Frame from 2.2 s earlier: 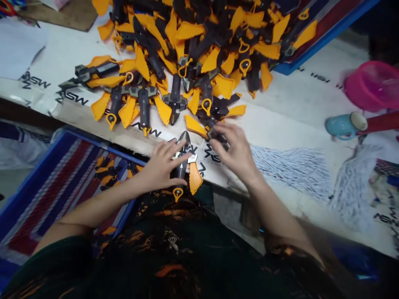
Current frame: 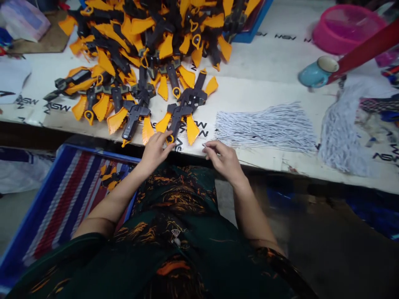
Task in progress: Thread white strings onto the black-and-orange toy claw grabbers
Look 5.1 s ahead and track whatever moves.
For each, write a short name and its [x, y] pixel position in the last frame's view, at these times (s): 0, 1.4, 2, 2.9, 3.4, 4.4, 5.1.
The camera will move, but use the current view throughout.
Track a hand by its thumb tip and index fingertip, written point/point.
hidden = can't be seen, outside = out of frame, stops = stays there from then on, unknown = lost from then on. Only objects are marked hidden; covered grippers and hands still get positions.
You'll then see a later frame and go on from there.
black-and-orange winged toy grabber: [180, 115] [182, 123] [181, 123] [178, 123] [181, 121] stops
white string: [208, 148] [187, 153] [185, 152] [157, 155] [168, 147] [168, 147] [151, 149]
left hand: [174, 143]/[172, 133] [183, 159]/[179, 153] [182, 156]/[179, 154] [155, 153]/[156, 159] [164, 147]/[164, 145] [168, 147]/[165, 146] [136, 149]/[128, 157]
right hand: [207, 148]/[204, 147] [185, 153]/[183, 153] [184, 153]/[181, 151] [162, 158]/[156, 153] [172, 141]/[174, 143] [170, 145]/[170, 147] [169, 148]/[169, 142]

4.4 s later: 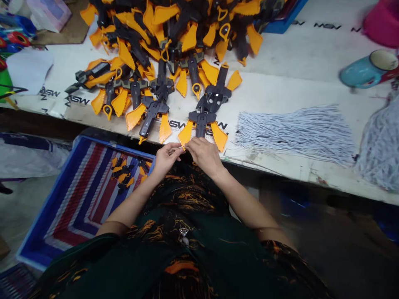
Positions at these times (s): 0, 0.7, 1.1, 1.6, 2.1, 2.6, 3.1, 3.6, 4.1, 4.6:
white string: [185, 148] [167, 150] [173, 150] [184, 154] [187, 154] [190, 154] [189, 154] [188, 153] [186, 152] [190, 154]
left hand: [185, 148]/[181, 146] [153, 149]/[145, 156] [165, 148]/[170, 151] [180, 157]/[186, 156] [188, 154]/[183, 158] [187, 154]/[186, 157] [186, 155]/[185, 158] [186, 155]/[187, 153] [184, 152]/[182, 155] [186, 156]/[187, 154]
right hand: [187, 146]/[186, 148] [186, 149]/[185, 143] [175, 152]/[172, 150] [183, 153]/[185, 156] [188, 155]/[186, 159] [189, 155]/[191, 157] [189, 156]/[191, 158] [187, 151]/[189, 155] [186, 153]/[189, 158] [190, 155]/[193, 160]

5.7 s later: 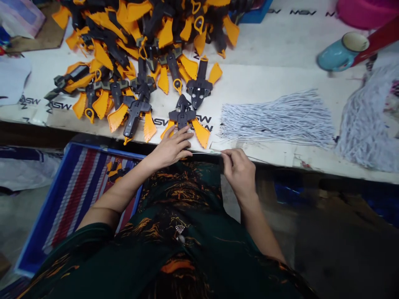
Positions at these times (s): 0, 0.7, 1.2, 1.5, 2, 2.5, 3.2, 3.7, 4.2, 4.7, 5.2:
white string: [207, 152] [192, 145] [188, 157] [188, 158] [191, 156] [194, 154] [217, 148] [198, 150] stops
left hand: [193, 154]/[190, 149] [202, 145]/[201, 138] [200, 143]/[199, 142] [201, 143]/[199, 144] [207, 141]/[201, 143] [208, 141]/[205, 140] [210, 145]/[215, 135] [198, 145]/[200, 152] [196, 154]/[201, 154] [201, 154]/[197, 154] [200, 152]/[196, 153]
right hand: [220, 154]/[217, 154] [177, 167]/[172, 166] [206, 159]/[200, 153] [213, 147]/[207, 144] [210, 145]/[206, 142] [210, 144]/[207, 145] [232, 140]/[232, 142] [202, 152]/[201, 153] [200, 155]/[200, 155] [202, 152]/[200, 154] [197, 154]/[198, 157]

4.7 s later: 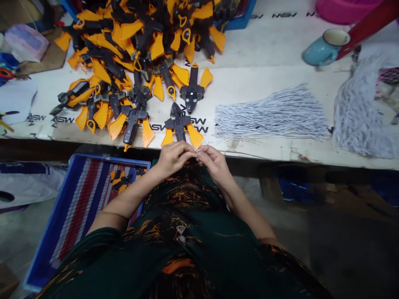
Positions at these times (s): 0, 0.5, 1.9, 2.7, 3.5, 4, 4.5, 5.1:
black-and-orange winged toy grabber: [133, 120] [133, 120] [133, 120] [133, 120] [133, 120] [155, 121] [184, 123] [186, 120]
black-and-orange winged toy grabber: [178, 126] [178, 126] [178, 126] [179, 128] [119, 182] hidden hidden hidden
white string: [197, 152] [197, 152] [192, 151] [189, 162] hidden hidden hidden hidden
white string: hidden hidden hidden hidden [226, 142] [207, 147] [205, 145] [192, 150]
left hand: [197, 154]/[194, 154] [197, 152]/[192, 153] [191, 153]/[191, 150] [189, 145]/[182, 132] [114, 182]/[107, 179] [154, 139]/[147, 129] [185, 154]/[176, 137] [187, 154]/[186, 151]
right hand: [197, 151]/[197, 154] [193, 154]/[195, 157] [190, 151]/[195, 155] [219, 142]/[218, 139] [230, 131]/[228, 131] [206, 151]/[199, 150] [202, 147]/[200, 148] [195, 152]/[190, 151]

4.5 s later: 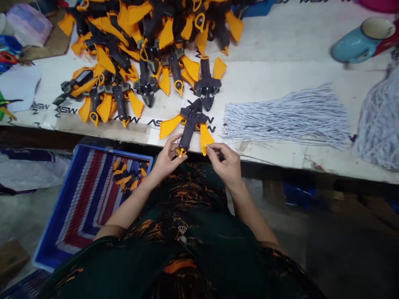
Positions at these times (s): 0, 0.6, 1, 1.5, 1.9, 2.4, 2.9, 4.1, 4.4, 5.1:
white string: [211, 147] [197, 150] [195, 150] [194, 150] [193, 151] [192, 150] [191, 150] [174, 142] [174, 143] [158, 147]
left hand: [189, 154]/[181, 135] [192, 154]/[190, 151] [193, 156]/[190, 151] [192, 156]/[189, 151] [191, 156]/[189, 151] [192, 156]/[189, 151] [190, 149]/[187, 153] [172, 146]/[172, 139] [173, 145]/[174, 139] [141, 146]/[138, 151]
right hand: [208, 149]/[205, 149] [200, 153]/[195, 151] [195, 151]/[191, 152] [195, 152]/[192, 152] [194, 152]/[191, 152] [194, 152]/[190, 152] [189, 153]/[188, 147] [178, 138]/[179, 140] [174, 140]/[176, 141] [175, 145]/[173, 140]

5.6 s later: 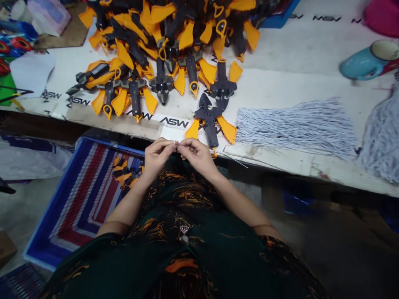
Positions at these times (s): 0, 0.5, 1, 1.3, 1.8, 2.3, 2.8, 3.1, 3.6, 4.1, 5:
white string: [178, 145] [184, 150] [187, 149] [189, 149] [190, 151] [189, 150] [187, 150] [188, 148] stops
left hand: [175, 145]/[176, 146] [181, 153]/[184, 152] [189, 148]/[184, 150] [189, 148]/[186, 150] [185, 151]/[185, 154] [186, 152]/[188, 152] [184, 151]/[185, 152] [185, 151]/[187, 151] [186, 150]/[186, 150] [189, 150]/[190, 149] [188, 154]/[185, 155]
right hand: [177, 146]/[177, 146] [183, 149]/[184, 151] [188, 149]/[188, 151] [188, 150]/[189, 153] [191, 154]/[191, 156] [189, 150]/[190, 155] [188, 153]/[186, 154] [189, 150]/[189, 153] [190, 151]/[189, 154] [193, 148]/[193, 153] [190, 152]/[193, 157]

